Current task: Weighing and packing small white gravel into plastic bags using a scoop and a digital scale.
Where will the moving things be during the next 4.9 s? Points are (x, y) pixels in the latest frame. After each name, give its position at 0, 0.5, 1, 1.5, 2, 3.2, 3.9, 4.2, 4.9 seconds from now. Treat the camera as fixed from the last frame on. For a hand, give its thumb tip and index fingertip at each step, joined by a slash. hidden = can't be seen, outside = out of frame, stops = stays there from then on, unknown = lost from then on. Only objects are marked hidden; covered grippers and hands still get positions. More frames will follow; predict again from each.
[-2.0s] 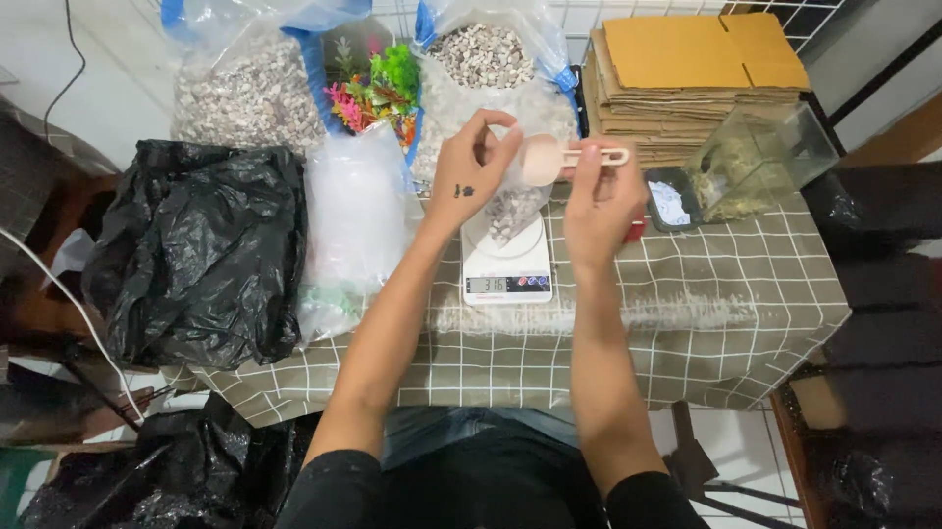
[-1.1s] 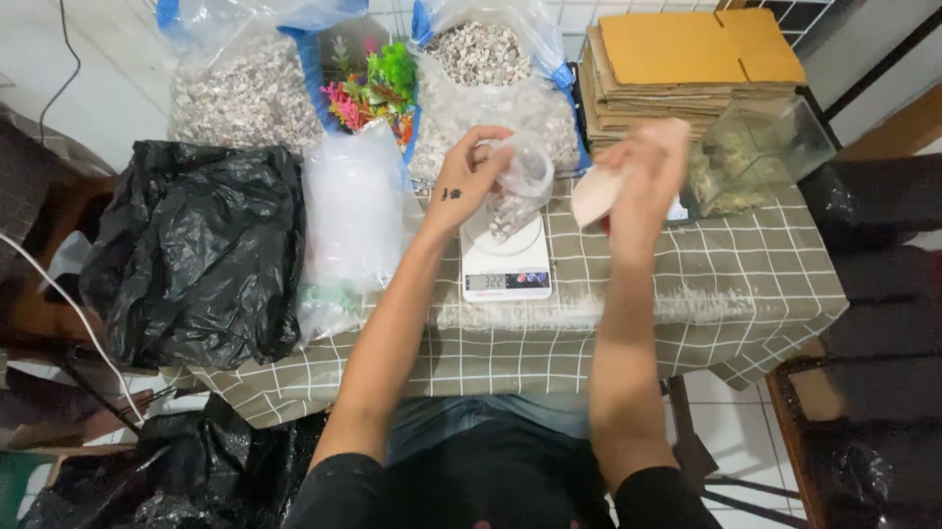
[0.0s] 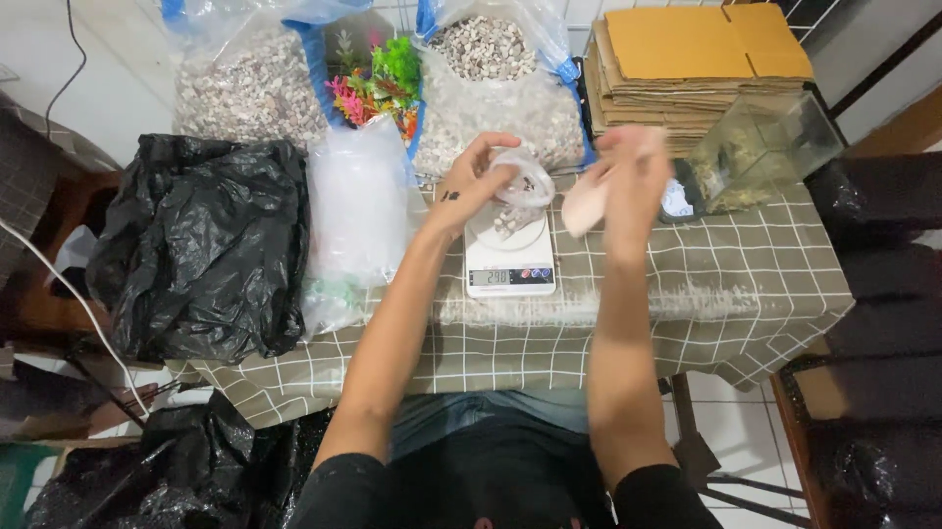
pale pink plastic scoop: (592, 197) (566, 176) (585, 171) (580, 169) (563, 175) (534, 51) (598, 163) (614, 166) (570, 172)
left hand: (515, 170)/(518, 142) (528, 142)/(525, 160) (518, 156)/(516, 136) (525, 221)/(525, 175) (509, 202)/(507, 171) (479, 139)/(498, 146) (491, 141)/(499, 151) (504, 160)/(509, 160) (518, 165)/(517, 169)
right hand: (636, 130)/(610, 137) (609, 158)/(607, 160) (613, 148)/(620, 147) (601, 148)/(604, 161) (585, 153)/(577, 168) (546, 39)/(547, 38) (652, 124)/(639, 143) (675, 133)/(652, 151) (621, 143)/(597, 159)

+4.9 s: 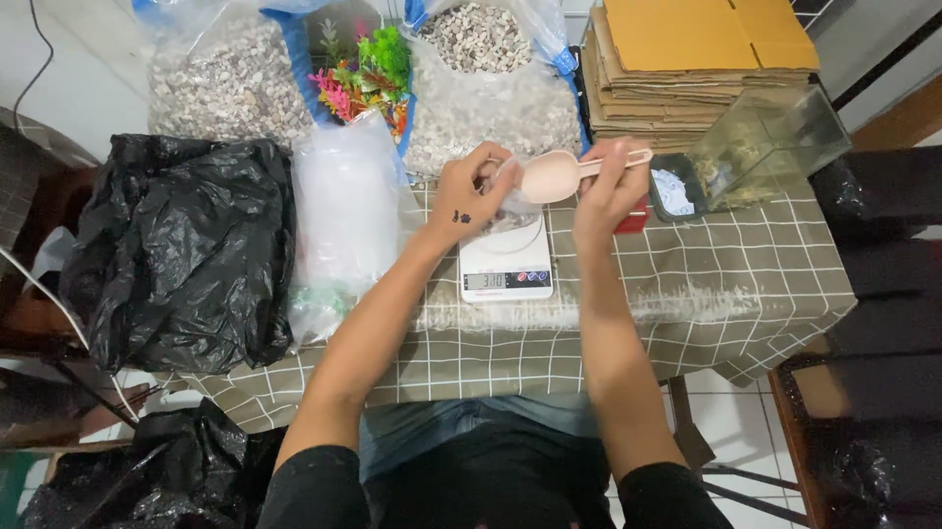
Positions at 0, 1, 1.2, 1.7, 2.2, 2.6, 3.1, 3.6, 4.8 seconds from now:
pale pink plastic scoop: (568, 172) (563, 174) (559, 174) (554, 169) (575, 166) (532, 57) (610, 145) (566, 169) (547, 180)
left hand: (513, 165)/(513, 169) (509, 208)/(516, 179) (509, 208)/(511, 177) (506, 216)/(510, 165) (505, 172)/(485, 194) (433, 121)/(459, 142) (437, 122)/(453, 135) (494, 181)/(501, 169) (507, 218)/(505, 175)
right hand: (621, 142)/(597, 159) (610, 141)/(586, 161) (608, 137)/(582, 158) (593, 131)/(579, 150) (629, 134)/(609, 150) (542, 59)/(535, 48) (688, 134)/(657, 137) (619, 126)/(591, 146) (596, 130)/(569, 152)

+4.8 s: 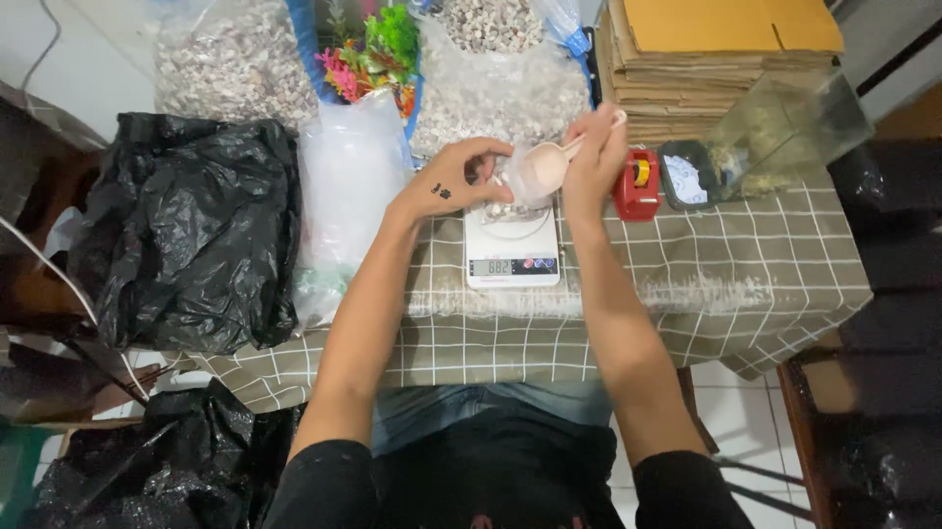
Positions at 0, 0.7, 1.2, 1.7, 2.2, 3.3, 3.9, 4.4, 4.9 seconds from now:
pale pink plastic scoop: (556, 160) (556, 153) (565, 152) (576, 96) (571, 52) (575, 152) (559, 155) (566, 150) (585, 128)
left hand: (514, 200)/(513, 155) (516, 212)/(519, 129) (518, 183)/(550, 164) (489, 136)/(497, 155) (418, 95)/(432, 103) (520, 194)/(512, 173) (518, 211)/(511, 164) (521, 202)/(537, 148) (498, 144)/(502, 150)
right hand: (609, 108)/(579, 131) (599, 104)/(578, 132) (610, 100)/(585, 129) (651, 73)/(617, 84) (601, 56)/(590, 49) (631, 100)/(598, 128) (599, 104)/(578, 132) (611, 109)/(594, 131) (653, 98)/(625, 117)

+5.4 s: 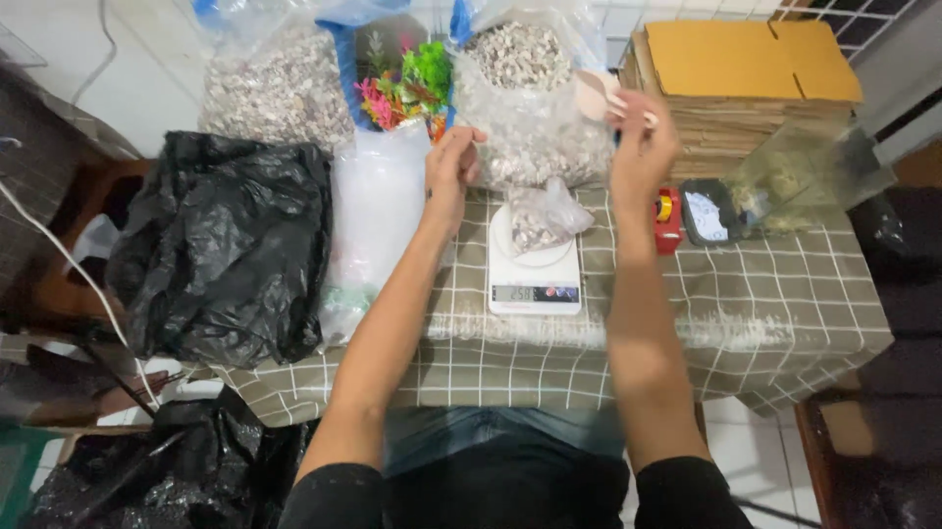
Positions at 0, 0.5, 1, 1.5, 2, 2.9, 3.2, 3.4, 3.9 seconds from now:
pale pink plastic scoop: (605, 101) (624, 178) (604, 197) (592, 194) (585, 196) (567, 78) (603, 100) (636, 135) (596, 204)
left hand: (464, 131)/(480, 143) (530, 174)/(534, 156) (543, 239)/(556, 187) (548, 251)/(557, 183) (549, 244)/(563, 183) (488, 146)/(507, 161) (467, 135)/(485, 142) (483, 137)/(495, 143) (558, 204)/(555, 202)
right hand: (635, 103)/(621, 94) (700, 142)/(660, 159) (661, 154)/(632, 177) (632, 152)/(612, 175) (619, 156)/(604, 175) (591, 80)/(581, 71) (627, 105)/(618, 97) (692, 131)/(682, 126) (640, 175)/(628, 183)

